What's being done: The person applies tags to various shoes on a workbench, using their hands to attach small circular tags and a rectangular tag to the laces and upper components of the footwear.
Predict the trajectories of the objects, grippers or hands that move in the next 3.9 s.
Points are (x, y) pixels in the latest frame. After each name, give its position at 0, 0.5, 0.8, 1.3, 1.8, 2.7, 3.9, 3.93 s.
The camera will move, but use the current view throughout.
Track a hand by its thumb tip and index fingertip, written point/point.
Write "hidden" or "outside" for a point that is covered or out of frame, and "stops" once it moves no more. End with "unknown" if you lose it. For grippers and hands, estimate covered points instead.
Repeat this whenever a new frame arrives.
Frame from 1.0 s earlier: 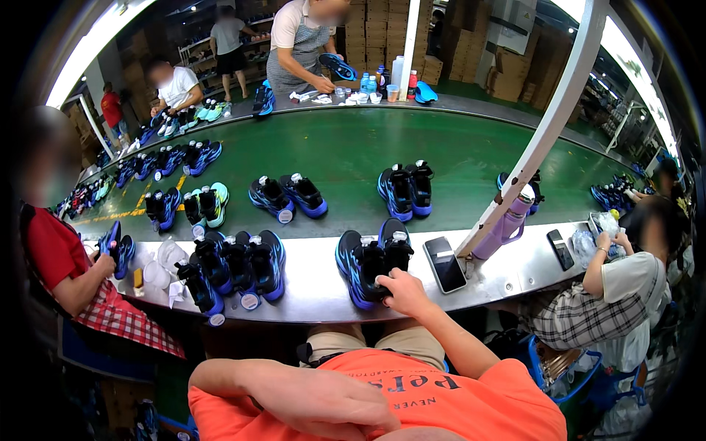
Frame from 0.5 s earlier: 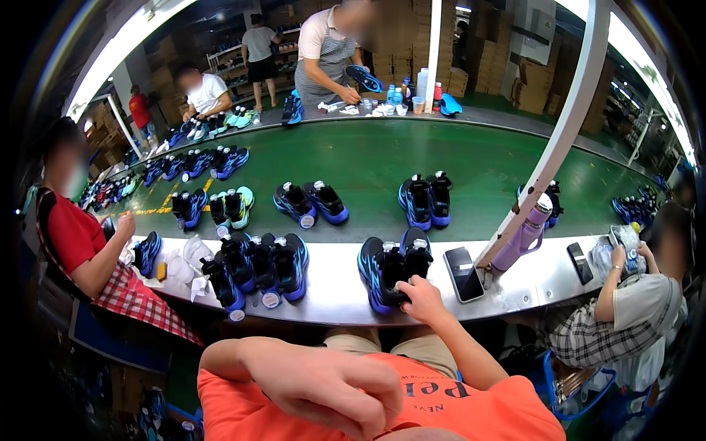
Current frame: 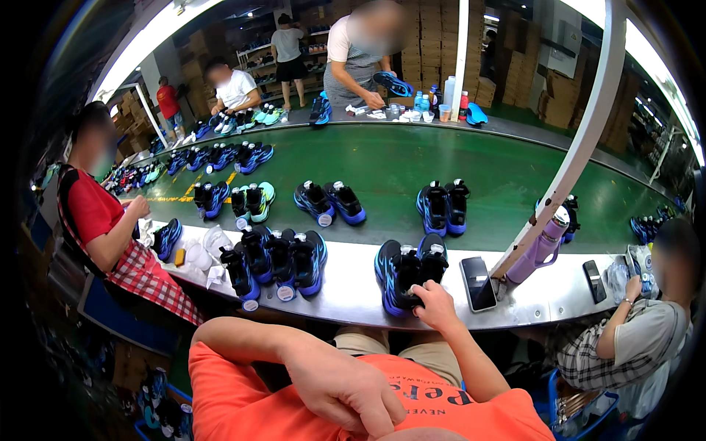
black and blue sneaker: (397, 277) (397, 277) (397, 277) (397, 277) (397, 277) (394, 277) (371, 271) (371, 271)
black and blue sneaker: (432, 261) (432, 261) (432, 261) (432, 261) (432, 261) (432, 261) (404, 305) (406, 306)
left hand: outside/(357, 436) (388, 425)/(389, 415) (394, 430)/(398, 418) (404, 430)/(400, 425) (349, 248)/(363, 263) (376, 277)/(378, 266) (410, 301)/(407, 311) (410, 302)/(408, 311)
right hand: (415, 308)/(413, 293) (418, 307)/(416, 292) (416, 307)/(414, 292) (417, 309)/(415, 293) (419, 307)/(416, 292) (392, 319)/(387, 300) (424, 302)/(413, 279) (423, 300)/(415, 280)

